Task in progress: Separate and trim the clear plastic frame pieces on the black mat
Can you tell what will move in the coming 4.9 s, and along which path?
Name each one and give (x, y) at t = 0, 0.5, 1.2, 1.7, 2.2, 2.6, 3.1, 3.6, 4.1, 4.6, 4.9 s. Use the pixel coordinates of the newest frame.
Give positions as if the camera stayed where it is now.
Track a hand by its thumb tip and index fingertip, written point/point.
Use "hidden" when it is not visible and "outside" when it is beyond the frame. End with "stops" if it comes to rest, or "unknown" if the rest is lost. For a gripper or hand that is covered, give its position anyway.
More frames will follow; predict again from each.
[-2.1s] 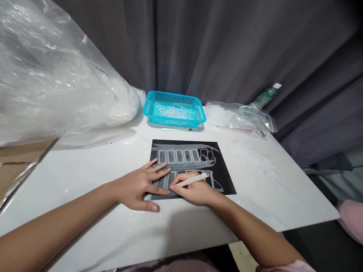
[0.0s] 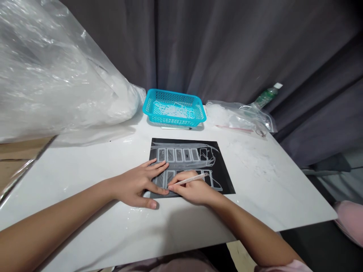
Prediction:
white craft knife: (188, 180) (191, 184) (192, 179) (190, 182) (181, 216) (199, 187) (249, 157) (191, 182) (170, 187) (176, 192) (187, 186)
left hand: (155, 209)/(170, 194) (155, 208)/(170, 194) (155, 209)/(170, 194) (155, 209)/(169, 194) (155, 210)/(169, 195) (154, 210)/(169, 194) (155, 222)/(176, 199) (154, 170)/(147, 178) (146, 175)/(150, 168) stops
right hand: (170, 187)/(169, 190) (173, 188)/(172, 192) (172, 185)/(172, 189) (169, 186)/(171, 192) (171, 187)/(170, 190) (195, 167)/(191, 168) (234, 153)/(234, 157) (170, 185)/(169, 189) (151, 188)/(151, 188) (157, 191)/(154, 194) (168, 204)/(168, 210)

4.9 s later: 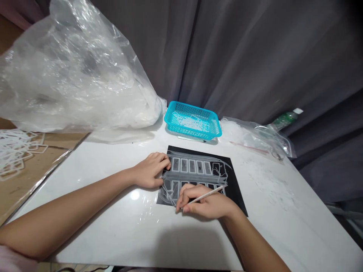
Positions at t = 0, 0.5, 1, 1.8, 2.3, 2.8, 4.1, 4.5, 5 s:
white craft knife: (202, 196) (201, 188) (206, 185) (188, 212) (196, 203) (242, 173) (204, 197) (208, 197) (213, 188)
left hand: (159, 180)/(168, 171) (160, 180)/(167, 174) (170, 199)/(167, 199) (145, 167)/(141, 173) (173, 184)/(177, 181) (169, 183)/(167, 185) (170, 161)/(165, 169) (174, 165)/(169, 172) (164, 152)/(173, 159)
right hand: (183, 211)/(182, 217) (183, 204)/(184, 206) (185, 179)/(178, 174) (172, 208)/(169, 202) (182, 183)/(194, 191) (247, 170)/(243, 164) (183, 185)/(193, 185) (184, 182)/(194, 183) (194, 169)/(203, 176)

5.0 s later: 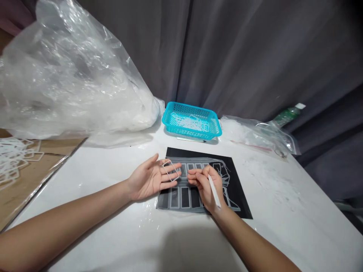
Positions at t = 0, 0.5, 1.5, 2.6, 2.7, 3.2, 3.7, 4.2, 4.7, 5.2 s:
white craft knife: (214, 191) (208, 197) (205, 211) (217, 202) (211, 220) (235, 188) (234, 177) (200, 198) (197, 202) (196, 219)
left hand: (161, 155)/(171, 162) (156, 153)/(181, 163) (176, 185)/(182, 183) (177, 195)/(171, 191) (178, 194)/(171, 191) (173, 194)/(175, 184) (165, 219)/(168, 218) (164, 222)/(175, 219) (166, 221)/(173, 219) (167, 215)/(162, 221)
right hand: (194, 172)/(203, 178) (186, 184)/(199, 184) (184, 197)/(203, 200) (196, 186)/(188, 183) (188, 191)/(186, 192) (228, 172)/(235, 178) (219, 167)/(212, 166) (183, 210)/(179, 208) (181, 211)/(178, 212) (187, 190)/(186, 196)

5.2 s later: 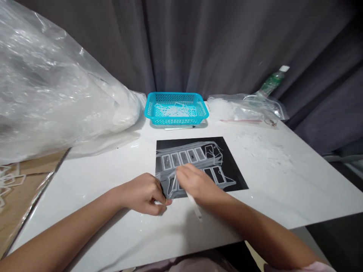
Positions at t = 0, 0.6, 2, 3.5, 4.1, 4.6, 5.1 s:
white craft knife: (193, 202) (245, 142) (183, 164) (192, 151) (188, 161) (205, 149) (218, 139)
left hand: (165, 205)/(162, 211) (162, 189)/(166, 190) (159, 178)/(167, 178) (166, 186)/(176, 169) (166, 187)/(175, 169) (166, 186)/(175, 169) (169, 188)/(179, 167)
right hand: (181, 178)/(181, 184) (228, 142)/(226, 143) (177, 150)/(176, 152) (177, 163)/(177, 165) (176, 165)/(176, 168) (205, 136)/(201, 138) (202, 146)/(202, 148)

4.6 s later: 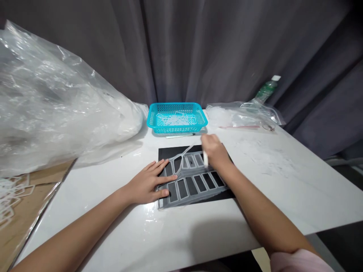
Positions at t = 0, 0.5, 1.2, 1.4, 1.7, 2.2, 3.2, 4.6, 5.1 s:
white craft knife: (205, 156) (217, 146) (199, 154) (199, 155) (195, 176) (199, 169) (206, 155) (244, 141) (214, 154)
clear plastic sheet of frames: (189, 173) (191, 173) (193, 173) (193, 173) (193, 174) (193, 171) (193, 172) (194, 173) (196, 171)
left hand: (168, 194)/(177, 177) (172, 196)/(181, 174) (179, 188)/(187, 173) (179, 188)/(187, 173) (179, 187)/(185, 173) (180, 191)/(188, 170) (181, 189)/(191, 173) (181, 194)/(190, 174) (192, 186)/(199, 170)
right hand: (205, 144)/(202, 145) (202, 153)/(203, 155) (185, 166)/(188, 166) (186, 166)/(188, 169) (187, 170)/(187, 172) (237, 145)/(235, 146) (192, 167)/(193, 168) (242, 140)/(242, 140) (199, 164)/(200, 165)

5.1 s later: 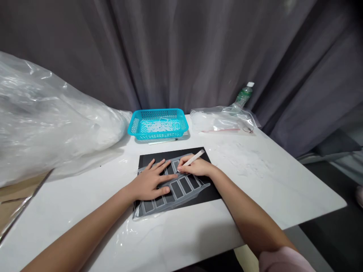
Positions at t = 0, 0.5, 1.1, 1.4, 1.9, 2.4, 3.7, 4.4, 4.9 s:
white craft knife: (192, 159) (192, 161) (197, 163) (197, 163) (193, 170) (194, 166) (189, 172) (216, 150) (202, 163)
left hand: (170, 193)/(178, 176) (171, 193)/(178, 176) (168, 193)/(175, 173) (167, 185)/(170, 168) (168, 187)/(173, 170) (168, 188)/(174, 177) (169, 185)/(177, 177) (169, 183)/(177, 176) (168, 191)/(178, 179)
right hand: (177, 170)/(180, 171) (179, 171)/(181, 173) (183, 167)/(183, 168) (183, 162)/(180, 161) (182, 163)/(184, 166) (179, 159)/(178, 158) (177, 174)/(179, 178) (214, 139)/(212, 142) (190, 164)/(189, 164)

